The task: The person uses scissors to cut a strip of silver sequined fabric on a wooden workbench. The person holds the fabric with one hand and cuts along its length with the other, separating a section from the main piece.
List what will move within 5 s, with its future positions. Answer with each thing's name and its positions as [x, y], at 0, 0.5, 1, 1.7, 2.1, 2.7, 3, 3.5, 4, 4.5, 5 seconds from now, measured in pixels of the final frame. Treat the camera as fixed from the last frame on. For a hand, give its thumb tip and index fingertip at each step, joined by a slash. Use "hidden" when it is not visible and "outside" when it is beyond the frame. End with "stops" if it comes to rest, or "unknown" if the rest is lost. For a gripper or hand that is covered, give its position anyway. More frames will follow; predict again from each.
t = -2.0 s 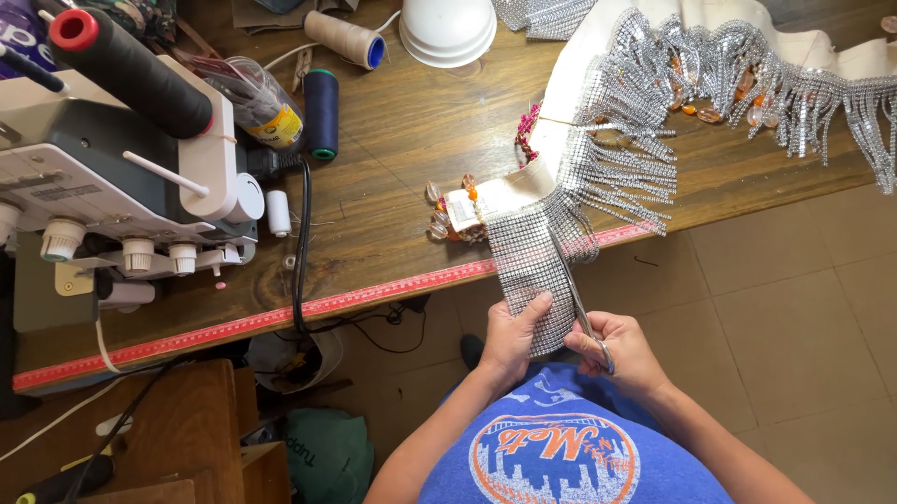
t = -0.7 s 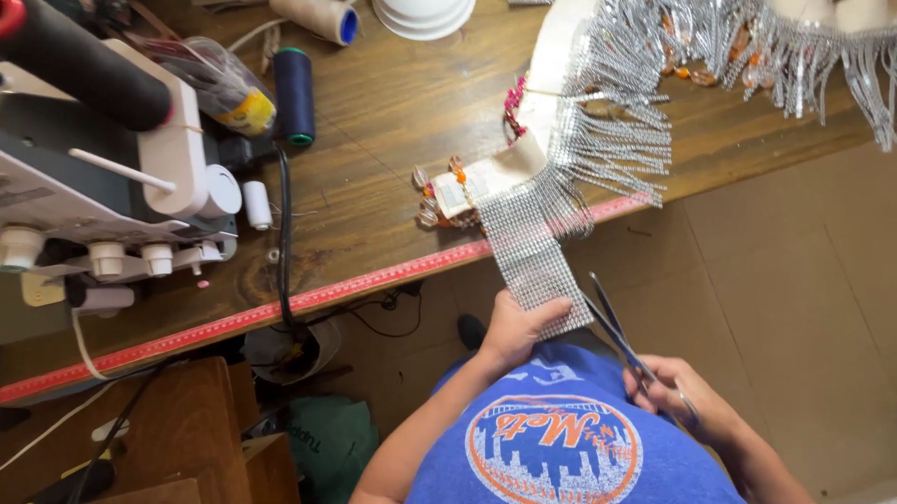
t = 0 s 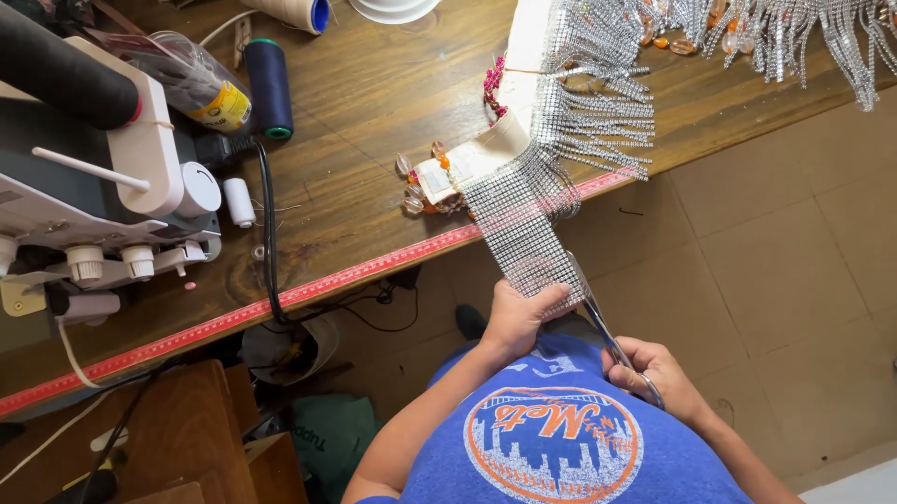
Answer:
metal scissors: [605, 333] [598, 325] [593, 318] [588, 312] [581, 299] [576, 285] [578, 287] [578, 288] [567, 258] [567, 262] [597, 288]
left hand: [567, 284]/[561, 278] [567, 284]/[563, 274] [565, 287]/[553, 275] [544, 255]/[544, 253] [540, 255]/[540, 253] [546, 249]/[540, 253] [547, 249]/[540, 252] [534, 235]/[530, 238] [537, 235]/[533, 239] [534, 240]/[531, 242] [553, 267]/[547, 266]
right hand: [609, 374]/[612, 378] [599, 378]/[621, 383] [584, 347]/[592, 346] [585, 343]/[584, 342] [579, 319]/[570, 324] [566, 308]/[570, 315] [563, 309]/[574, 320] [562, 314]/[575, 323] [552, 271]/[558, 286] [553, 288]/[563, 292] [613, 324]/[604, 336]

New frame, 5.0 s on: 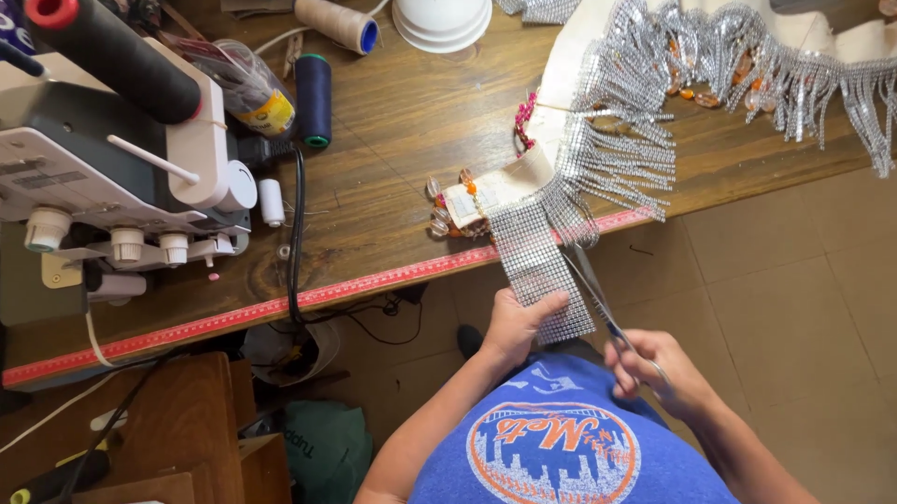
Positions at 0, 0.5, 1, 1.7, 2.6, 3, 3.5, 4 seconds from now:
metal scissors: [608, 319] [617, 371] [613, 365] [615, 360] [600, 345] [600, 345] [590, 323] [585, 313]
left hand: [568, 294]/[561, 293] [577, 313]/[571, 312] [580, 314]/[574, 303] [584, 311]/[576, 301] [581, 317]/[567, 304] [581, 316]/[569, 306] [583, 322]/[570, 304] [586, 327]/[575, 311]
right hand: [622, 356]/[611, 368] [635, 424]/[627, 431] [617, 415]/[631, 428] [622, 415]/[633, 421] [593, 379]/[603, 384] [589, 379]/[609, 386] [575, 344]/[584, 352] [570, 334]/[578, 341]

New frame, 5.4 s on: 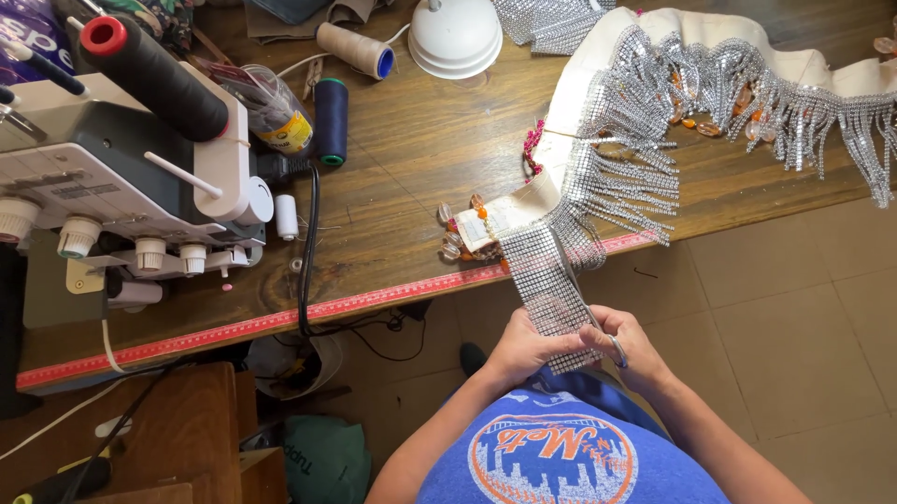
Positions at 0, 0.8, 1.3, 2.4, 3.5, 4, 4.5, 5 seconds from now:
metal scissors: [589, 312] [585, 306] [581, 296] [617, 387] [620, 384] [620, 385] [612, 371] [609, 364]
left hand: [595, 342]/[584, 320] [593, 344]/[580, 322] [592, 349]/[583, 322] [592, 348]/[580, 341] [597, 348]/[587, 340] [596, 351]/[586, 338] stops
right hand: [573, 326]/[576, 336] [570, 330]/[577, 337] [564, 312]/[576, 324] [638, 439]/[628, 443] [631, 435]/[634, 444] [624, 439]/[645, 447] [604, 403]/[614, 401] [612, 399]/[608, 398]

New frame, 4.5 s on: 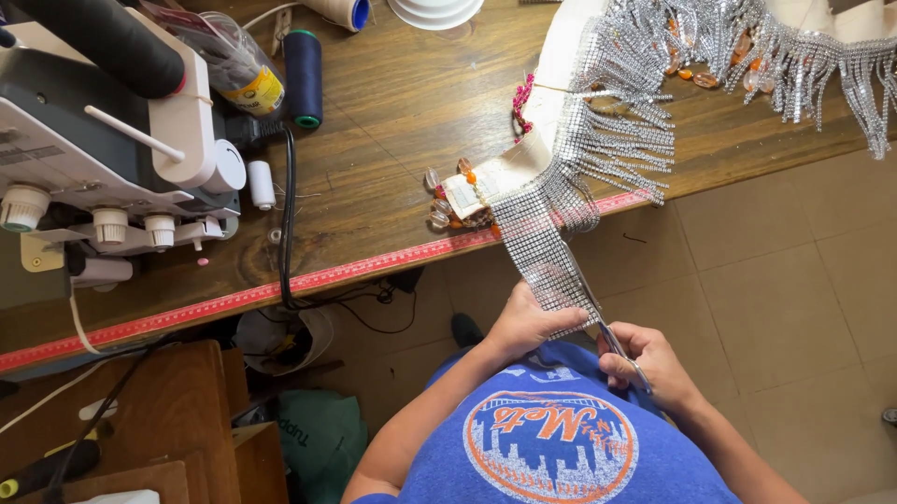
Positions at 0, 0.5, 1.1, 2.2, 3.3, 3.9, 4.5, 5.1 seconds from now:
metal scissors: [605, 330] [603, 324] [603, 314] [599, 317] [585, 283] [581, 279] [572, 264] [615, 341]
left hand: [587, 313]/[576, 297] [588, 310]/[578, 293] [589, 308]/[580, 296] [560, 270]/[566, 276] [575, 272]/[574, 276] [572, 273]/[571, 274] [577, 272]/[573, 276] [577, 309]/[576, 312]
right hand: [597, 363]/[608, 360] [605, 358]/[602, 357] [613, 352]/[600, 353] [587, 347]/[605, 353] [572, 300]/[577, 312] [561, 303]/[571, 311] [556, 286]/[564, 293] [653, 400]/[635, 403]

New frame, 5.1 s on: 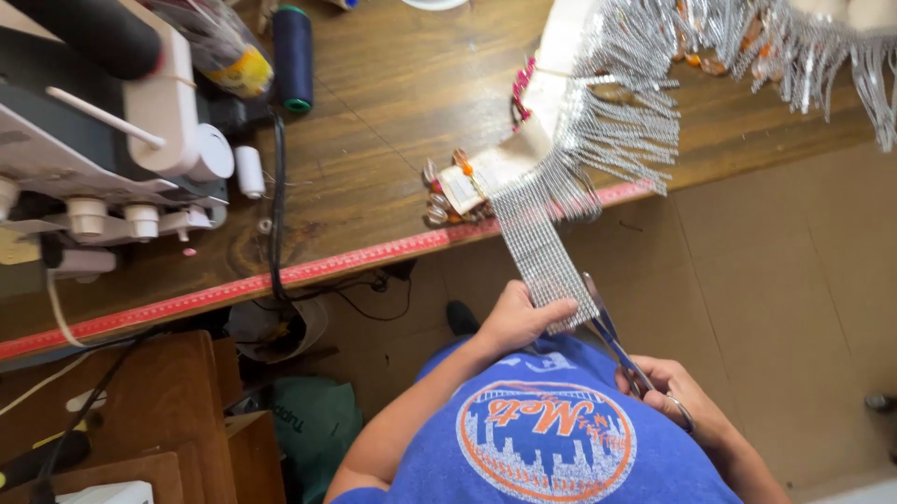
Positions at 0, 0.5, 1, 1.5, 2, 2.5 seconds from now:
right hand: [652, 401]/[632, 401] [625, 404]/[611, 403] [623, 399]/[617, 398] [613, 401]/[628, 403] [611, 385]/[609, 380] [598, 382]/[621, 390]

